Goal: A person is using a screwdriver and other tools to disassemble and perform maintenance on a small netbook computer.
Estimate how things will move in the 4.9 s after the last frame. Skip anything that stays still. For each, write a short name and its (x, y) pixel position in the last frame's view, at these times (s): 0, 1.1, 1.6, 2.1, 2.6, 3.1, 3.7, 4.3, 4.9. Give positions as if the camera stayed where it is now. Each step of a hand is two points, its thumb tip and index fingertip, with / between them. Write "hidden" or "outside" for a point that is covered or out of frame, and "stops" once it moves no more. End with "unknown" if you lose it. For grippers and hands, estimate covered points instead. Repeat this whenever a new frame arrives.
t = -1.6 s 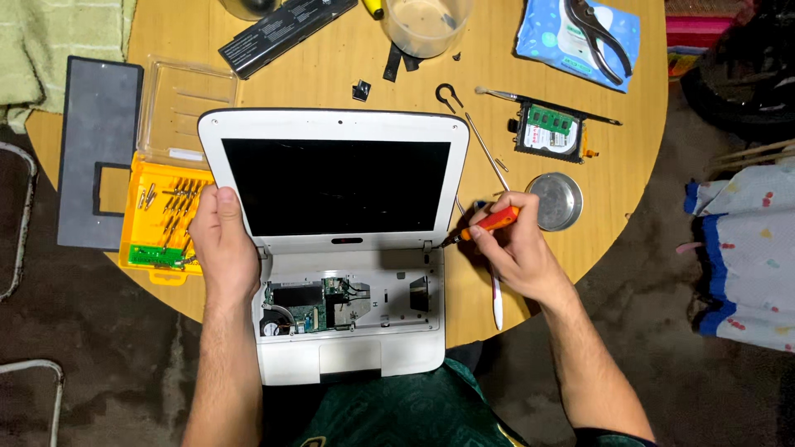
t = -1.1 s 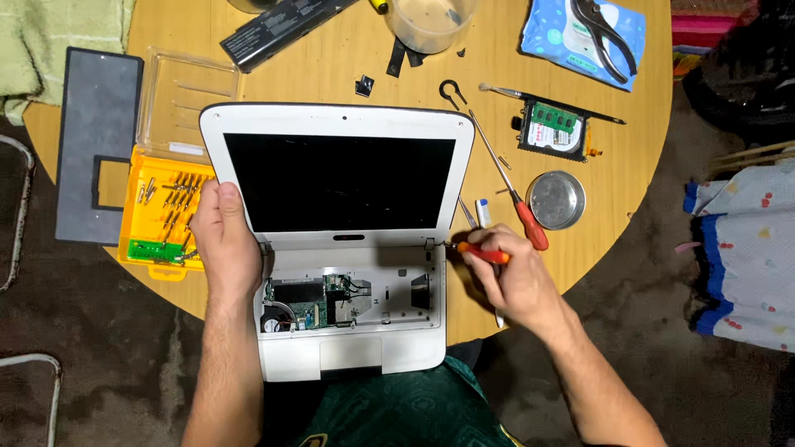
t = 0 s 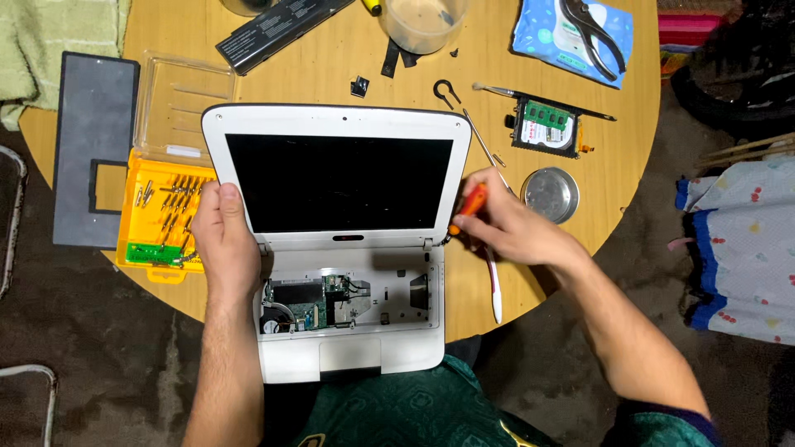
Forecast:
red and orange bit screwdriver: (466, 214) (470, 210) (470, 219) (475, 249) (484, 230) (485, 226) (483, 222) (527, 207) (464, 192)
left hand: (222, 186)/(239, 211) (223, 186)/(239, 210) (222, 186)/(241, 209) (222, 189)/(243, 209) (252, 201)/(197, 168) (406, 268)/(410, 260) (413, 263)/(426, 252) (415, 264)/(430, 248) (411, 266)/(428, 241)
right hand: (463, 225)/(471, 199) (466, 223)/(475, 197) (462, 235)/(476, 209) (462, 252)/(483, 240) (474, 234)/(496, 220) (479, 228)/(501, 213) (478, 222)/(499, 207) (514, 216)/(535, 199) (460, 207)/(465, 211)

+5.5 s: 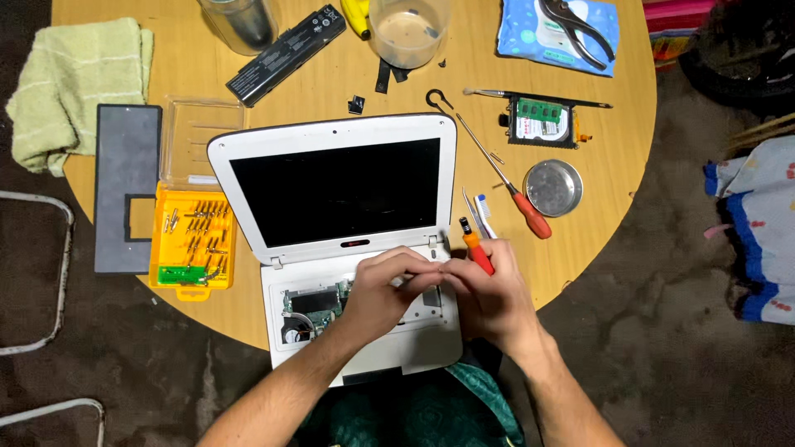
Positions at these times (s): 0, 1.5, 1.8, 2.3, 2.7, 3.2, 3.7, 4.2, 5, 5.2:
red and orange bit screwdriver: (475, 247) (516, 262) (497, 221) (475, 202) (464, 190) (472, 211) (476, 236) (469, 258) (477, 209) (471, 200)
left hand: (441, 275)/(443, 266) (440, 278)/(443, 255) (432, 278)/(439, 253) (427, 272)/(437, 255) (428, 272)/(440, 252) (424, 272)/(445, 244) (424, 268)/(446, 246) (427, 295)/(448, 250) (423, 279)/(447, 248) (421, 282)/(446, 248)
right hand: (448, 275)/(443, 269) (493, 272)/(505, 252) (489, 218)/(489, 213) (459, 202)/(459, 208) (453, 200)/(455, 205) (451, 218)/(457, 215) (457, 242)/(462, 233) (446, 256)/(451, 247) (459, 210)/(463, 211) (454, 203)/(457, 213)

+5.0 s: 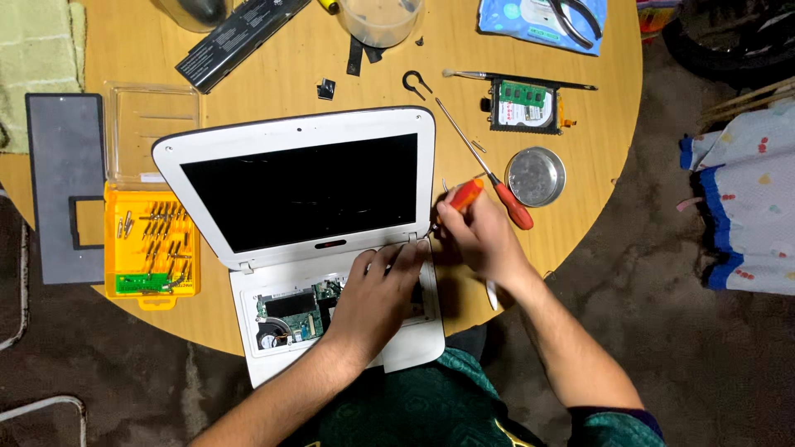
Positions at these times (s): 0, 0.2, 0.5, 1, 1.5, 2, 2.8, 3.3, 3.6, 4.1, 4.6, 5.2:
red and orange bit screwdriver: (457, 204) (451, 195) (447, 188) (446, 185) (466, 202) (476, 269) (487, 247) (472, 209) (463, 195) (455, 187) stops
left hand: (403, 278)/(426, 247) (401, 280)/(426, 247) (403, 276)/(427, 249) (399, 269)/(422, 247) (409, 267)/(417, 245) (427, 283)/(426, 280) (438, 289)/(430, 257) (413, 272)/(422, 246) (403, 269)/(420, 247) (400, 269)/(425, 239) (403, 271)/(419, 245) (404, 266)/(423, 248)
right hand: (439, 205)/(443, 206) (434, 199)/(437, 209) (437, 198)/(437, 207) (433, 197)/(434, 202) (450, 204)/(449, 204) (448, 274)/(454, 266) (454, 246)/(458, 245) (455, 214)/(476, 187) (445, 202)/(459, 180) (436, 199)/(446, 180) stops

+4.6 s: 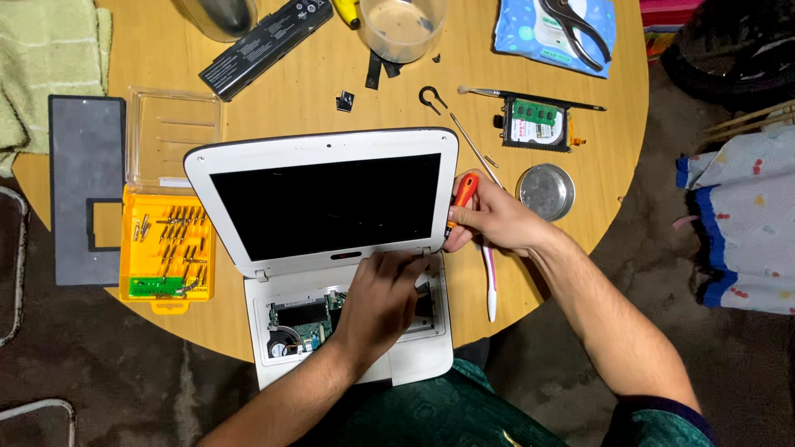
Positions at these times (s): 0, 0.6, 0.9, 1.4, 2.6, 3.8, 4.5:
red and orange bit screwdriver: (461, 200) (467, 201) (495, 224) (495, 229) (476, 220) (465, 207) (464, 202)
left hand: (413, 282)/(430, 258) (413, 278)/(434, 261) (421, 276)/(446, 254) (437, 267)/(439, 263) (416, 262)/(428, 252) (423, 258)/(428, 251) (424, 252)/(432, 253)
right hand: (445, 213)/(451, 198) (452, 214)/(457, 200) (480, 221)/(494, 208) (480, 225)/(497, 214) (463, 218)/(478, 206) (448, 212)/(459, 200) (446, 212)/(458, 199)

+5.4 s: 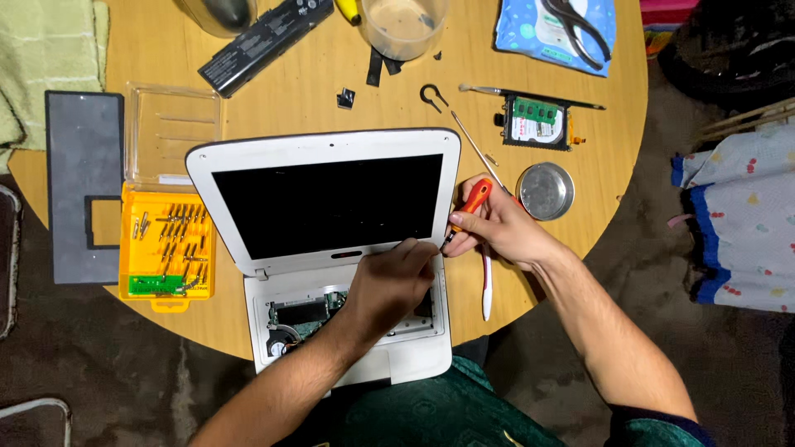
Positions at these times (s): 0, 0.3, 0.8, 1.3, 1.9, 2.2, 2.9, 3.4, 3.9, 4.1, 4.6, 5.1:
red and orange bit screwdriver: (470, 206) (459, 216) (508, 229) (518, 265) (502, 258) (522, 244) (495, 234) (487, 243) (475, 223) (472, 216) (453, 199) (450, 195)
white and pink toothbrush: (486, 262) (479, 273) (469, 277) (469, 277) (493, 265) (527, 251) (461, 263) stops
left hand: (424, 252)/(434, 257) (425, 253)/(432, 265) (417, 257)/(439, 245) (437, 265)/(431, 259) (430, 260)/(430, 254) (431, 259)/(430, 255) (357, 236)/(364, 235) (277, 215)/(182, 188) (230, 194)/(155, 162) (233, 194)/(158, 161) (228, 195)/(155, 161) (206, 187)/(162, 158)
right hand: (450, 217)/(460, 202) (444, 227)/(452, 216) (494, 227)/(508, 214) (492, 264)/(497, 255) (476, 269)/(490, 255) (490, 253)/(501, 239) (492, 225)/(477, 226) (480, 233)/(520, 221) (469, 218)/(490, 207) (466, 212)/(487, 194) (442, 206)/(447, 175) (432, 206)/(432, 189)

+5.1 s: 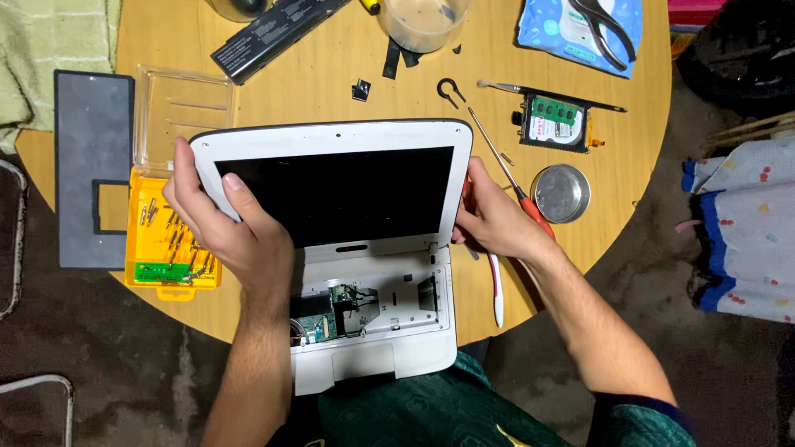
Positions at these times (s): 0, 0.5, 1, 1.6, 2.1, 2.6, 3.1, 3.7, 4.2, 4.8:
red and orange bit screwdriver: (466, 194) (472, 196) (483, 220) (479, 232) (476, 241) (474, 240) (477, 250) (475, 229) stops
left hand: (221, 178)/(178, 146) (226, 178)/(183, 147) (226, 177)/(187, 146) (228, 178)/(185, 147) (225, 180)/(184, 149) (227, 179)/(184, 146) (235, 182)/(191, 150) (432, 262)/(432, 260) (427, 252)/(430, 259) (426, 279)/(432, 278)
right hand: (447, 205)/(447, 187) (451, 214)/(455, 193) (466, 224)/(490, 209) (465, 234)/(492, 218) (462, 241)/(490, 229) (462, 241)/(488, 224) (460, 250)/(485, 241) (462, 230)/(487, 209) (453, 230)/(477, 207) (459, 232)/(483, 198)

